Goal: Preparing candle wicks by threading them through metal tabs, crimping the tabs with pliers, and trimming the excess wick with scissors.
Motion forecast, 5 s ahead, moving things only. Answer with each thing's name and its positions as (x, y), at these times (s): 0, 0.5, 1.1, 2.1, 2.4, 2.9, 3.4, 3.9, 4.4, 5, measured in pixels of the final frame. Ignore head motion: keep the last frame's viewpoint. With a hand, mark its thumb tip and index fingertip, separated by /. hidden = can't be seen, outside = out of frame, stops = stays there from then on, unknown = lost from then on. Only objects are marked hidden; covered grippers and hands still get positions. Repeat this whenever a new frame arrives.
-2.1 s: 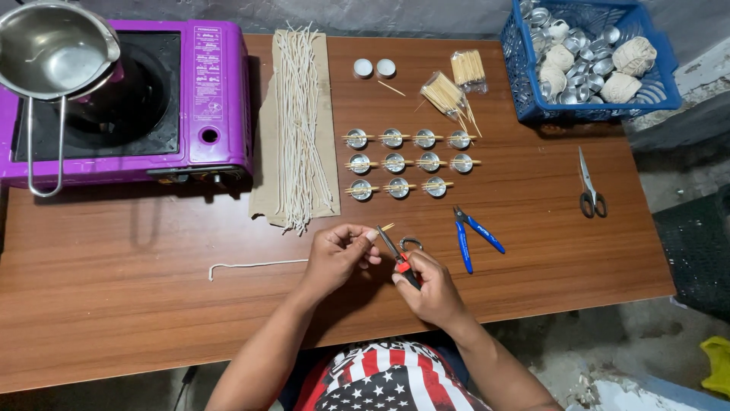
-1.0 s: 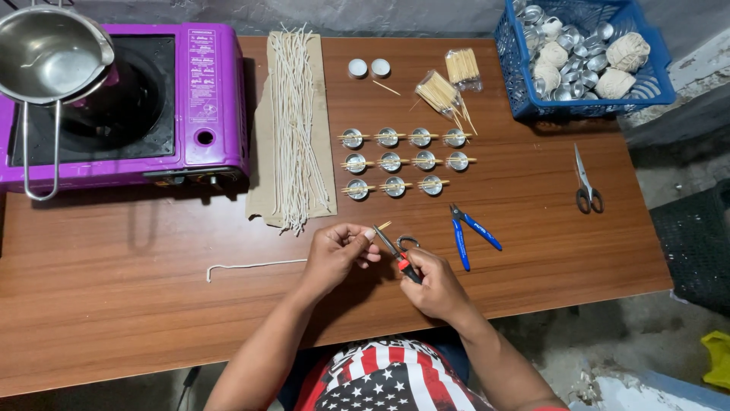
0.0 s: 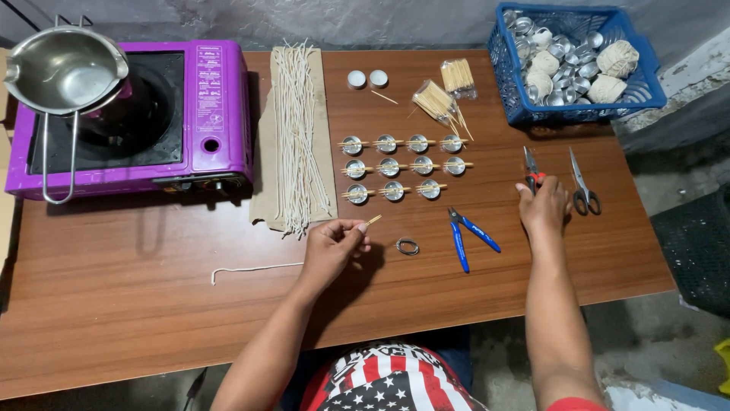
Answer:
wooden toothpick wick holder: (367, 224) (370, 239) (379, 244) (379, 242) (379, 242) (376, 239) (393, 223) (390, 228) (387, 236) (381, 226)
short white wick piece: hidden hidden hidden hidden hidden hidden (350, 241) (355, 242) (355, 234) (364, 228)
left hand: (364, 226)/(364, 224) (369, 242)/(371, 238) (376, 245)/(380, 241) (372, 243)/(377, 242) (374, 245)/(378, 245) (366, 243)/(370, 240) (308, 245)/(310, 235) (348, 247)/(349, 246) (353, 239)/(348, 237) (360, 226)/(351, 217)
right hand: (519, 187)/(542, 181) (407, 236)/(403, 222) (387, 249)/(383, 243) (387, 244)/(382, 238) (387, 246)/(383, 239) (380, 241)/(376, 228) (399, 230)/(396, 220) (400, 237)/(396, 222) (394, 238)/(388, 226) (386, 226)/(383, 223)

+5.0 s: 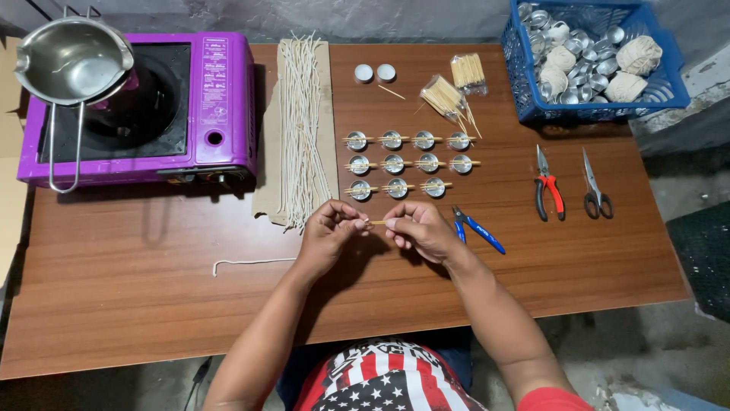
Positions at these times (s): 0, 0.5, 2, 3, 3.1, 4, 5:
wooden toothpick wick holder: (383, 223) (382, 226) (384, 233) (382, 238) (382, 238) (381, 240) (379, 246)
short white wick piece: (366, 224) (367, 226) (370, 234) (369, 242) (369, 242) (370, 242) (375, 251)
left hand: (362, 222)/(353, 212) (362, 224)/(353, 216) (367, 232)/(347, 242) (363, 240)/(348, 222) (363, 240)/(347, 224) (364, 241)/(364, 220) (367, 249)/(372, 243)
right hand: (389, 222)/(385, 219) (387, 226)/(386, 227) (387, 230)/(387, 232) (384, 236)/(384, 237) (384, 236)/(384, 237) (381, 238)/(381, 239) (382, 244)/(379, 243)

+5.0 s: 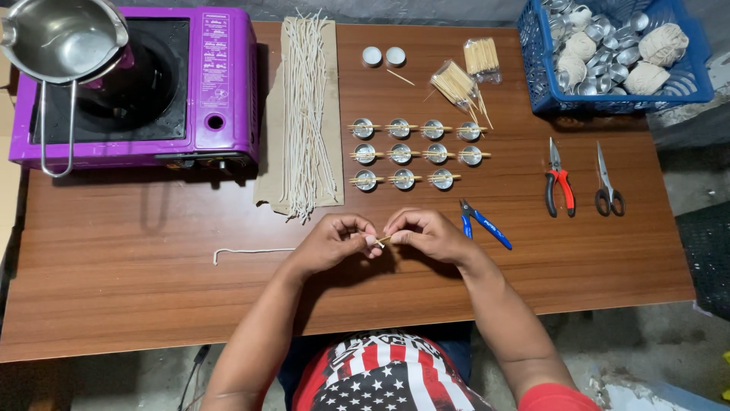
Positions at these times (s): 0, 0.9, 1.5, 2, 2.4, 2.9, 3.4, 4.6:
wooden toothpick wick holder: (383, 239) (384, 240) (382, 242) (382, 240) (384, 232) (384, 220) stops
short white wick piece: (380, 243) (380, 243) (383, 244) (384, 244) (388, 233) (381, 220) stops
left hand: (372, 241)/(376, 235) (373, 242)/(379, 239) (377, 243)/(383, 240) (380, 243)/(386, 240) (374, 235)/(377, 225) (374, 223)/(374, 214) (374, 230)/(376, 220) (373, 228)/(373, 223)
right hand: (387, 237)/(384, 235) (390, 242)/(389, 243) (388, 247)/(388, 248) (386, 249)/(386, 249) (394, 237)/(392, 236) (398, 223)/(395, 217) stops

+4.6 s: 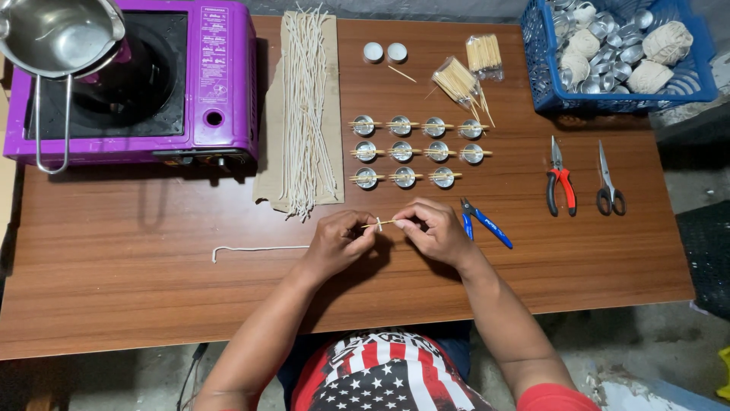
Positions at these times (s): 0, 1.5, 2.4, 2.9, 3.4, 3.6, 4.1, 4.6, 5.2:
right hand: (398, 221)/(396, 221) (393, 220)/(391, 222) (399, 218)/(395, 218) (397, 218)/(395, 216) (399, 211)/(396, 206) (400, 214)/(397, 211) (469, 157)/(469, 147) (597, 72)/(590, 64) (563, 65)/(573, 75)

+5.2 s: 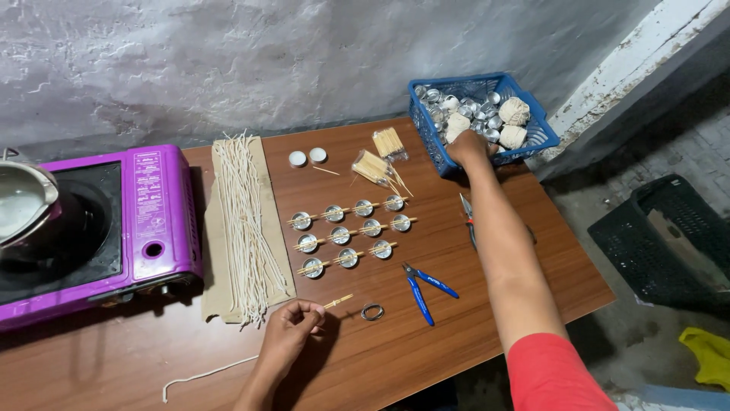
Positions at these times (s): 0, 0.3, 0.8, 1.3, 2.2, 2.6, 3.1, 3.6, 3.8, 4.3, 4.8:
aluminium tealight cup: hidden hidden (447, 162) (419, 237) (413, 243) stops
right hand: (447, 147)/(457, 151) (457, 143)/(452, 147) (446, 174)/(447, 169) (425, 248)/(423, 245) (408, 253)/(416, 234) (405, 256)/(415, 232) (405, 255)/(415, 233) (405, 255)/(418, 239) (405, 254)/(419, 240) (414, 250)/(422, 237) (355, 307)/(356, 305)

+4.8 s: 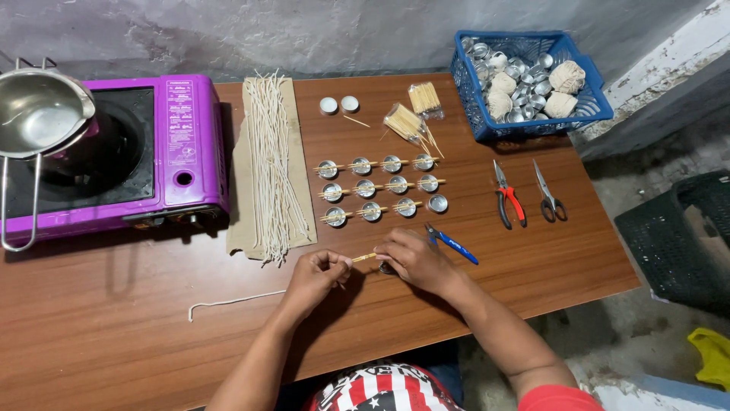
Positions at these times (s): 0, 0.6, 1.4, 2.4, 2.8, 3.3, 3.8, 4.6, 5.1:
wooden toothpick wick holder: (364, 258) (439, 203) stops
short white wick piece: (364, 258) (438, 202) stops
black-handled scissors: (546, 194) (546, 194) (546, 194) (546, 194) (546, 194) (546, 193) (547, 197) (480, 246) (362, 307)
long white wick string with a bent end: (242, 299) (242, 299) (242, 299) (242, 299) (242, 299) (249, 297) (251, 300) (276, 291) (267, 300)
left hand: (349, 264)/(351, 263) (349, 264)/(350, 261) (349, 264)/(351, 263) (349, 264)/(351, 262) (303, 256)/(309, 251) (280, 295)/(280, 290) (275, 295)/(279, 292) (317, 281)/(311, 284) (306, 281)/(306, 279)
right hand: (378, 256)/(378, 254) (450, 205)/(450, 203) (451, 202)/(449, 198) (454, 202)/(452, 196) (465, 220)/(463, 215) (545, 212)/(539, 202) (545, 212)/(553, 198) (472, 270)/(471, 244) (368, 327)/(357, 317)

